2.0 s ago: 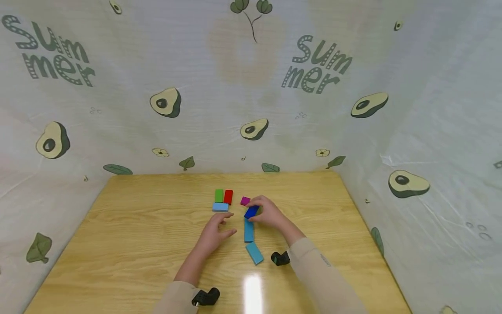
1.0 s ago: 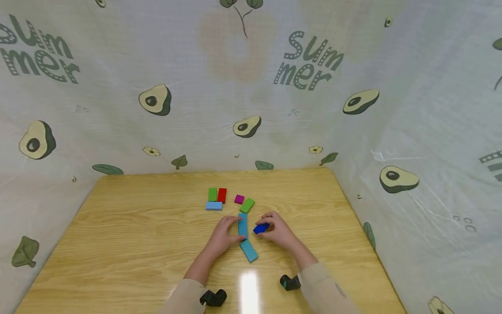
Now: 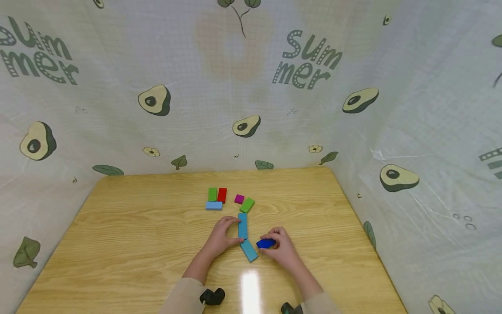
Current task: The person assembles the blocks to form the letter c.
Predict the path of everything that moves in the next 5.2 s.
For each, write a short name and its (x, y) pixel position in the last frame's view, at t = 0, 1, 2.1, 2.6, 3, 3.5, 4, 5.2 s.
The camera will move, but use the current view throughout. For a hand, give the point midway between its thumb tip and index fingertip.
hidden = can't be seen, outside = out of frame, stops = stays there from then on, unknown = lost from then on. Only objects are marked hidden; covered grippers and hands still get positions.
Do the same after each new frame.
dark blue block: (266, 243) (266, 223) (266, 201) (263, 198) stops
right hand: (261, 247) (262, 226) (263, 202) (261, 200) (259, 200) (263, 199) stops

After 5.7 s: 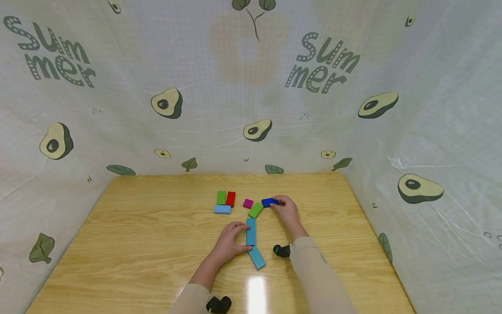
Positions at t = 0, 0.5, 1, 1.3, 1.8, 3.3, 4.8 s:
light blue block: (223, 209) (223, 209) (223, 209) (223, 209) (223, 209) (221, 209) (240, 214)
left hand: (253, 241) (253, 240) (253, 241) (252, 238) (236, 227) (208, 229) (224, 229)
right hand: (274, 202) (274, 203) (274, 203) (274, 203) (258, 201) (218, 214) (237, 218)

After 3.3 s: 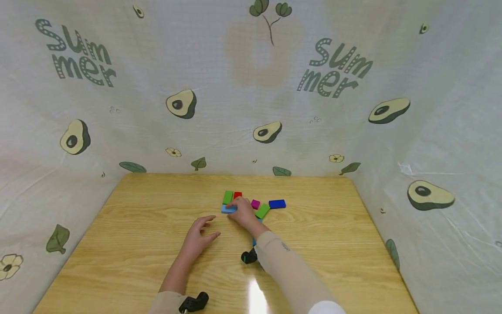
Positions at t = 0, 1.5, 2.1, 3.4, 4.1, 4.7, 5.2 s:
light blue block: (229, 208) (248, 214) (264, 221) (284, 244) (285, 255) (285, 261) (285, 266)
left hand: (217, 227) (232, 228) (250, 232) (263, 244) unknown
right hand: (226, 214) (245, 218) (261, 224) (283, 249) (284, 260) (284, 268) (285, 273)

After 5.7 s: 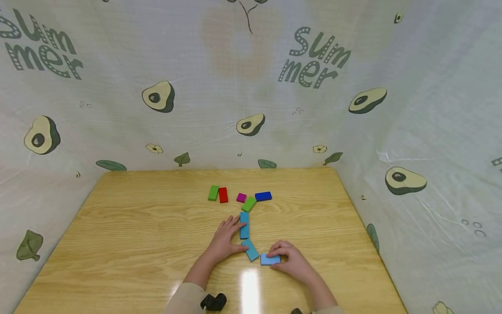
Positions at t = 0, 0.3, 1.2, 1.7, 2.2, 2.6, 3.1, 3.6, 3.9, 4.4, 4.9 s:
right hand: (269, 266) (269, 266) (268, 266) (269, 266) (267, 267) (267, 267) (270, 258) (264, 227) (252, 215) (231, 209) (218, 205)

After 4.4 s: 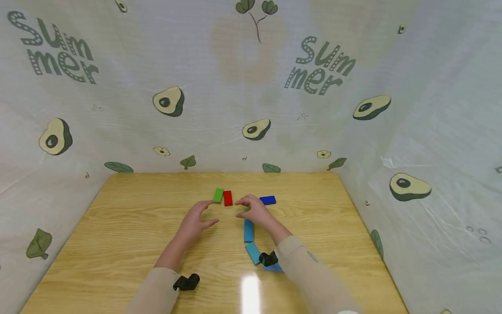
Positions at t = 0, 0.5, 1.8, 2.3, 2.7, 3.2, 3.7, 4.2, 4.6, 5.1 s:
red block: (228, 198) (228, 198) (223, 197) (224, 202) (235, 203) (251, 207) (265, 207) (279, 206) (285, 205) (286, 203)
left hand: (216, 213) (210, 216) (204, 222) (208, 221) (216, 219) (233, 220) (247, 224) (255, 230) stops
right hand: (236, 211) (224, 207) (222, 207) (224, 208) (235, 209) (250, 211) (265, 212) (278, 211) (286, 209) (286, 207)

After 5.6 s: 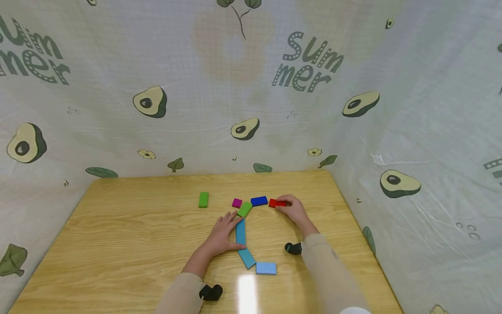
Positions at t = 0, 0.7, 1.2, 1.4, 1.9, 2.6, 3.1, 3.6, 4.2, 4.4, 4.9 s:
right hand: (278, 205) (279, 204) (278, 203) (278, 203) (278, 204) (278, 203) (274, 199) (241, 204) (208, 210) (202, 210) (193, 210)

